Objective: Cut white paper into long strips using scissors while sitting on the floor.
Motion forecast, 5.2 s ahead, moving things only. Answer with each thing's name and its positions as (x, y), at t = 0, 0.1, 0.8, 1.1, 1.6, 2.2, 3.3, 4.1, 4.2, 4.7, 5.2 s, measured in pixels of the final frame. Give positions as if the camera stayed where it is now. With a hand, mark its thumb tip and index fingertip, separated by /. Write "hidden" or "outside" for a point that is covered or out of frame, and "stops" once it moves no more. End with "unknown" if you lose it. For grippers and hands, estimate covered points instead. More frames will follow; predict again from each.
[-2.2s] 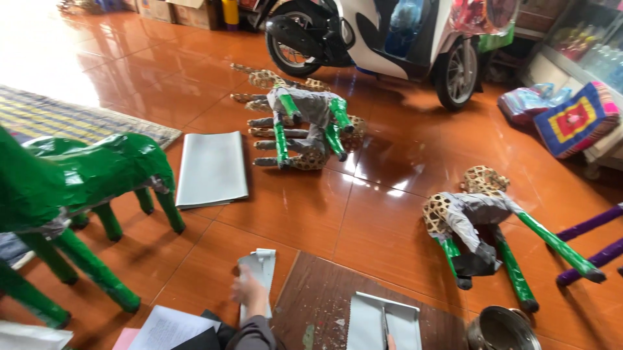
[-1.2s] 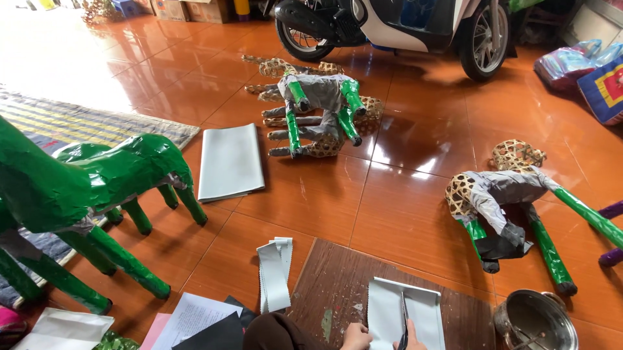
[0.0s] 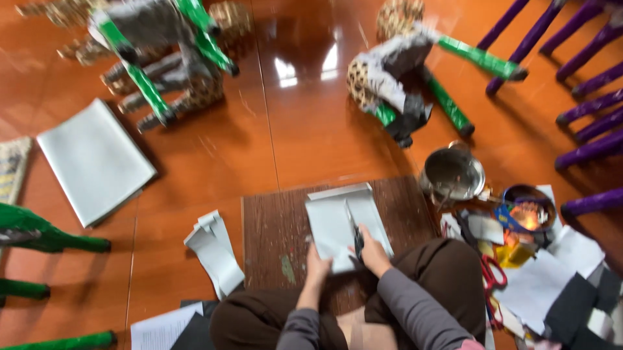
black-handled scissors: (355, 233) (362, 233) (372, 231) (378, 222) (373, 226) (354, 235) (345, 275) (343, 274) (341, 272) (342, 270) (336, 267)
folded white paper with green backing: (346, 227) (331, 219) (326, 223) (327, 223) (326, 223) (327, 223) (328, 216) (334, 217) (334, 218) (341, 229) (339, 237)
left hand: (332, 255)/(322, 238) (323, 249)/(307, 228) (314, 253)/(294, 235) (311, 248)/(294, 234) (311, 247)/(294, 234) (319, 248)/(294, 236) (323, 253)/(295, 237) (327, 254)/(302, 234) (327, 254)/(303, 235) (329, 258)/(306, 236) (324, 256)/(310, 236)
right hand: (349, 248)/(361, 223) (352, 240)/(368, 221) (360, 235)/(363, 237) (371, 222)/(373, 230) (364, 231)/(364, 234) (347, 249)/(357, 230) (340, 287)/(337, 265) (334, 285)/(337, 264) (333, 284)/(337, 258) (331, 279)/(337, 258) (326, 277)/(333, 259)

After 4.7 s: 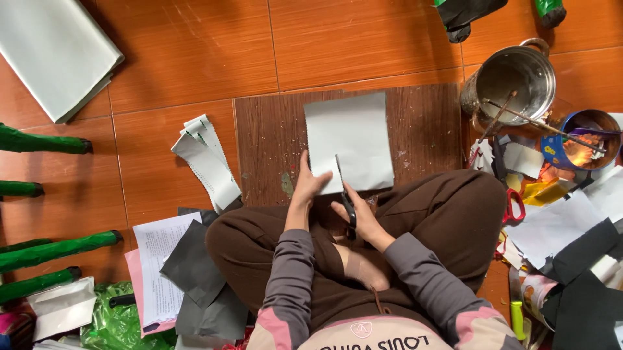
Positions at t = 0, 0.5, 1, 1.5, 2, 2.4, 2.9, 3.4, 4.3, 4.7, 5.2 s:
black-handled scissors: (346, 194) (339, 188) (337, 171) (339, 162) (337, 157) (354, 174) (370, 161) (371, 157) (380, 160) (379, 164) (351, 201)
folded white paper with green backing: (349, 142) (346, 151) (349, 158) (357, 160) (359, 163) (359, 163) (359, 163) (353, 161) (335, 142) (337, 141) (321, 128)
folded white paper strip: hidden hidden hidden hidden (327, 163) (219, 154) (200, 165) (197, 174) stops
left hand: (331, 177)/(307, 150) (326, 174)/(311, 149) (326, 178)/(309, 147) (328, 180)/(314, 147) (329, 180)/(314, 148) (226, 169)/(196, 152) (209, 182)/(173, 164) (338, 190)/(331, 184) (334, 178)/(308, 155) (336, 178)/(309, 153) (324, 163)/(296, 146)
right hand: (332, 204)/(341, 179) (327, 200)/(337, 177) (326, 181)/(329, 160) (326, 167)/(331, 147) (324, 161)/(330, 141) (345, 188)/(349, 155) (360, 173)/(375, 146) (360, 172)/(379, 149) (370, 163)/(369, 166) (367, 169)/(366, 170) (341, 221)/(343, 186)

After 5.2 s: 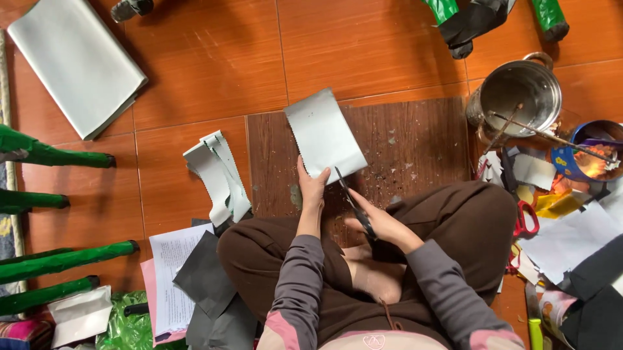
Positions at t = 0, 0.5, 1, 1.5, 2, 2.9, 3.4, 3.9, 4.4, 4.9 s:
black-handled scissors: (355, 204) (349, 204) (352, 210) (350, 201) (353, 191) (423, 157) (469, 150) stops
folded white paper with green backing: (325, 136) (327, 140) (335, 160) (342, 166) (349, 176) (358, 187) (364, 192) (368, 191) (371, 190) (365, 188)
left hand: (329, 170)/(302, 154) (332, 175)/(306, 157) (331, 177)/(308, 161) (334, 184)/(317, 161) (341, 192)/(326, 168) (355, 203)/(340, 173) (356, 204)/(344, 195) (355, 200)/(347, 183) (353, 183)/(350, 181) (353, 184)/(344, 174)
right hand: (346, 224)/(347, 191) (339, 217)/(347, 188) (339, 217)/(347, 191) (337, 209)/(348, 185) (340, 194)/(346, 175) (406, 165)/(426, 143) (378, 185)/(388, 176) (368, 198)/(372, 184) (386, 185)/(388, 178) (373, 188)/(372, 177)

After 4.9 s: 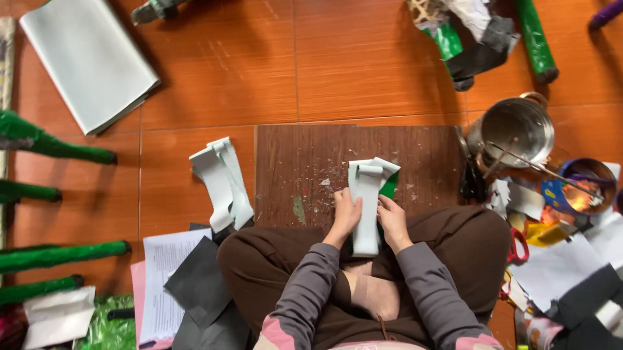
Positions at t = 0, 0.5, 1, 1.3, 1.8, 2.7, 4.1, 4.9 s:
folded white paper with green backing: (370, 204) (377, 212) (371, 212) (339, 189) (277, 161) (277, 161) (277, 161) (267, 155)
pile of white paper strips: (235, 182) (235, 182) (235, 182) (235, 182) (230, 171) (216, 176) (224, 173) (224, 173)
long white paper strip: hidden hidden hidden hidden hidden (205, 149) (427, 277) (388, 260)
left hand: (360, 198)/(352, 188) (368, 209)/(369, 192) (369, 203)/(362, 180) (327, 182)/(319, 162) (238, 166)/(223, 146) (208, 138)/(202, 141) (381, 230)/(384, 229) (291, 187)/(281, 167)
right hand: (378, 204)/(378, 195) (404, 183)/(405, 174) (380, 188)/(372, 187) (375, 188)/(366, 195) (370, 187)/(365, 196) (363, 189)/(359, 198) (496, 343)/(496, 342) (453, 231)/(455, 232)

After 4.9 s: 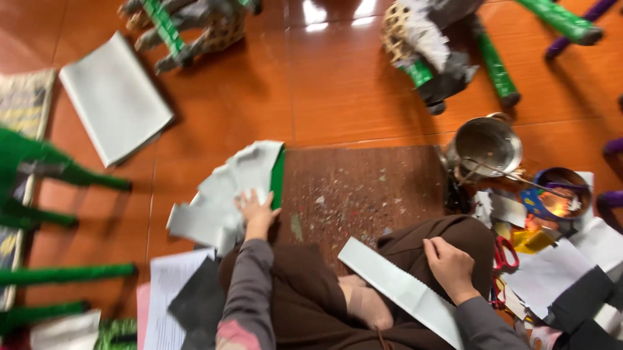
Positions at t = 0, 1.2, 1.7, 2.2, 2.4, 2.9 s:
partly papered bamboo horse frame: (433, 29) (331, 55) (321, 91) (319, 107) (317, 103) (316, 109)
left hand: (280, 211)/(271, 192) (364, 222)/(366, 216) (355, 248)/(363, 244) (311, 226)/(326, 224) (317, 229)/(325, 226) (312, 221)/(322, 217)
right hand: (430, 238)/(433, 240) (349, 123)/(359, 100) (315, 190)/(325, 164) (321, 220)/(324, 212) (322, 222)/(326, 215) (324, 216)/(322, 208)

